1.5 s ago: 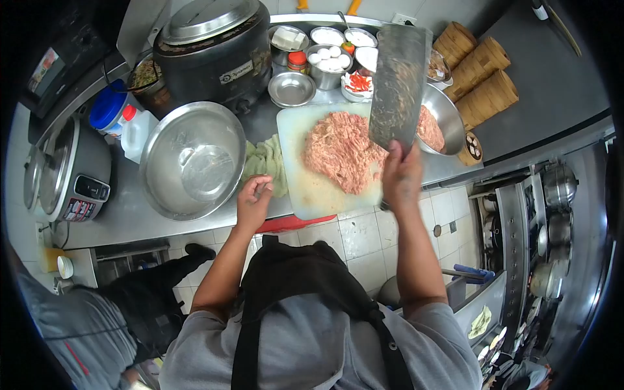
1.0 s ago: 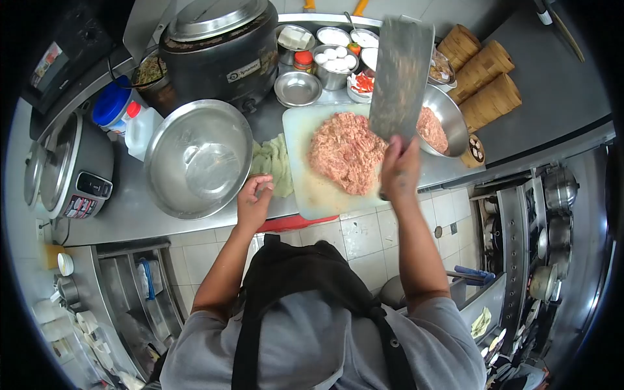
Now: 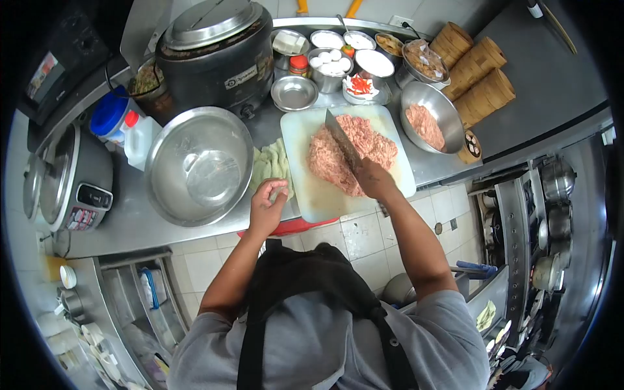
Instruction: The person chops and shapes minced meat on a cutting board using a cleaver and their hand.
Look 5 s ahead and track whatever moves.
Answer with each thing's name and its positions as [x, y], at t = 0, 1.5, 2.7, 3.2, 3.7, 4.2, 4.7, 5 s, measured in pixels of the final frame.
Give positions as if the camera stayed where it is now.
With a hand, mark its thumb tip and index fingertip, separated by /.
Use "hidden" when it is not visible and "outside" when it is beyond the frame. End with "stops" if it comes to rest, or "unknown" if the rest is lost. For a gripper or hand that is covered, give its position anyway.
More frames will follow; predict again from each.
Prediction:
steel cleaver: [344, 142] [346, 178] [354, 116] [354, 122] [353, 111] [347, 112] [335, 128] [330, 136]
left hand: [284, 194]/[284, 187] [286, 177]/[282, 165] [271, 190]/[276, 181] [267, 196]/[271, 189] [276, 195]/[278, 188] [269, 194]/[274, 189] [267, 192]/[273, 191] [264, 192]/[270, 191]
right hand: [359, 167]/[363, 167] [360, 202]/[365, 203] [366, 172]/[371, 174] [365, 177]/[370, 178] [364, 171]/[368, 172] [350, 174]/[358, 171] [340, 179]/[347, 179] [352, 178]/[354, 182]

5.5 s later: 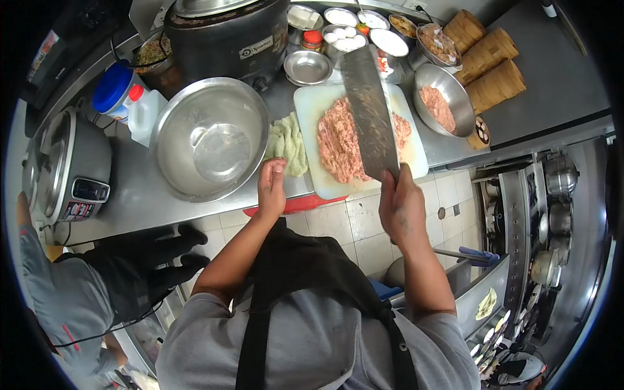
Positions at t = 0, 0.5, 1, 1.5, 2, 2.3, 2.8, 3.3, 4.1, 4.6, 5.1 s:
steel cleaver: [370, 115] [385, 124] [379, 135] [356, 123] [354, 147] [405, 82] [426, 69] [424, 73] [385, 97] [399, 97] [402, 118]
left hand: [277, 166]/[284, 164] [276, 166]/[284, 160] [282, 163]/[288, 162] [284, 164]/[290, 163] [282, 162]/[288, 163] [282, 163]/[288, 164] [281, 159]/[288, 161] [279, 157]/[286, 159] [282, 157]/[288, 158] [279, 159]/[285, 159] [289, 159]/[294, 159]
right hand: [384, 176]/[389, 178] [384, 186]/[389, 185] [374, 188]/[380, 187] [366, 170]/[373, 167] [371, 178]/[378, 174] [411, 143]/[414, 146] [415, 131]/[419, 133] [411, 130]/[414, 132] [407, 142]/[409, 148] [416, 143]/[416, 152] [419, 167]/[422, 169]

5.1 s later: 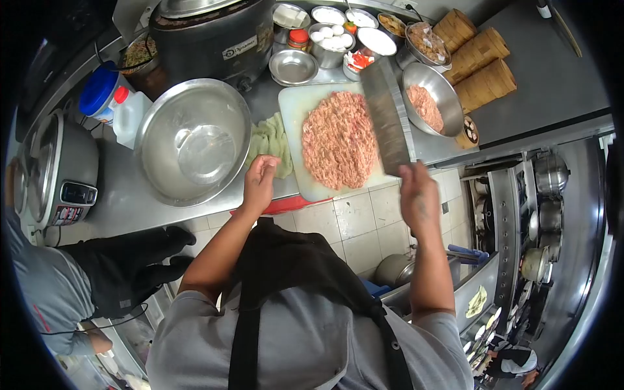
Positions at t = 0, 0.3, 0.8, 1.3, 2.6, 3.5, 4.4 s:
steel cleaver: [386, 119] [352, 181] [361, 178] [371, 169] [375, 88] [409, 54] [412, 60]
left hand: [272, 161]/[277, 161] [281, 165]/[287, 165] [287, 161]/[291, 163] [283, 161]/[289, 162] [284, 154]/[289, 155] [279, 152]/[282, 152] [275, 153]/[280, 153]
right hand: [403, 169]/[407, 171] [369, 212]/[373, 215] [381, 206]/[384, 208] [394, 193]/[397, 194] [376, 127]/[384, 129] [399, 104]/[398, 110] [423, 108]/[424, 113]

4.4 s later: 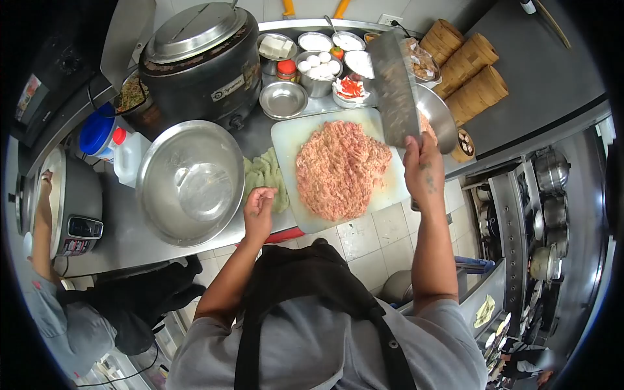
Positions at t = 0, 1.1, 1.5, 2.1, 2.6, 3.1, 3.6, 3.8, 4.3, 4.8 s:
steel cleaver: [395, 91] [394, 169] [351, 154] [387, 171] [372, 192] [367, 158] [363, 141] [378, 129] [343, 123] [350, 151]
left hand: [269, 192]/[274, 192] [304, 187]/[299, 177] [309, 181]/[303, 168] [304, 174]/[296, 163] [318, 181]/[298, 162] [332, 172]/[304, 163] [345, 173]/[326, 172] [332, 183]/[315, 182] [310, 153]/[296, 149] [276, 184]/[282, 168]
right hand: [409, 140]/[411, 143] [401, 183]/[404, 190] [375, 193]/[374, 190] [403, 198]/[396, 209] [376, 206]/[373, 220] [377, 176]/[378, 189] [396, 151]/[402, 150] [407, 137]/[412, 141] [366, 131]/[368, 132] [388, 150]/[392, 145]

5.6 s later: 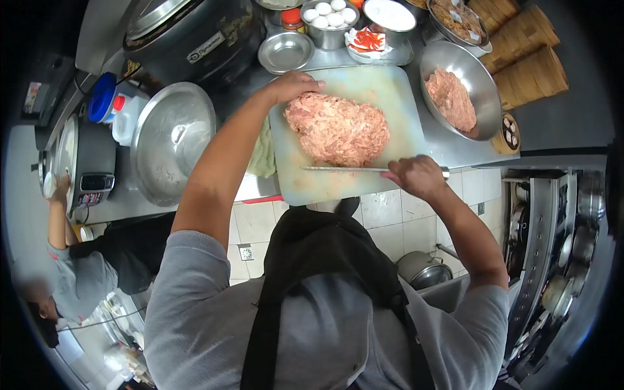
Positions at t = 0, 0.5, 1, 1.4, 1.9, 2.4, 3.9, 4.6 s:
steel cleaver: [349, 169] [372, 135] [416, 128] [425, 141] [410, 135] [415, 137] [429, 133] [445, 124]
large mound of pink minced meat: [338, 129] [356, 112] [351, 118] [357, 125] [353, 126] [354, 129] stops
left hand: [322, 85]/[320, 88] [344, 113]/[347, 95] [337, 96]/[329, 86] [389, 145]/[386, 105] [369, 158]/[367, 105] [337, 124]/[327, 102] [317, 131]/[310, 116] [316, 130]/[309, 115]
right hand: [385, 176]/[398, 171] [410, 140]/[421, 134] [450, 158]/[463, 166] [435, 183]/[436, 183] [418, 179]/[421, 178] [423, 177]/[427, 176] [435, 192]/[440, 193] [453, 180]/[456, 181]

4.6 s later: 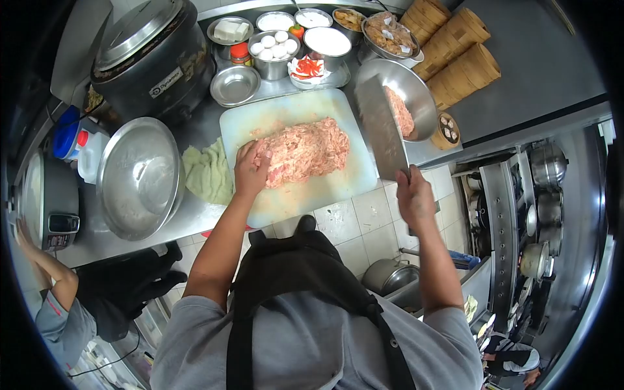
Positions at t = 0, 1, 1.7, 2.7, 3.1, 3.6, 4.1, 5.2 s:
steel cleaver: [382, 130] [372, 162] [361, 155] [352, 131] [384, 107] [381, 120] [387, 97] [371, 125]
left hand: [268, 154]/[261, 141] [262, 152]/[259, 141] [261, 150]/[259, 140] [263, 155]/[259, 141] [319, 205]/[304, 167] [323, 208]/[320, 169] [302, 178]/[275, 146] [268, 164]/[264, 145]
right hand: [397, 175]/[400, 176] [394, 186]/[396, 186] [383, 177]/[386, 181] [367, 172]/[371, 172] [405, 151]/[406, 158] [405, 158]/[408, 169] [401, 149]/[402, 155] [389, 165]/[392, 167]

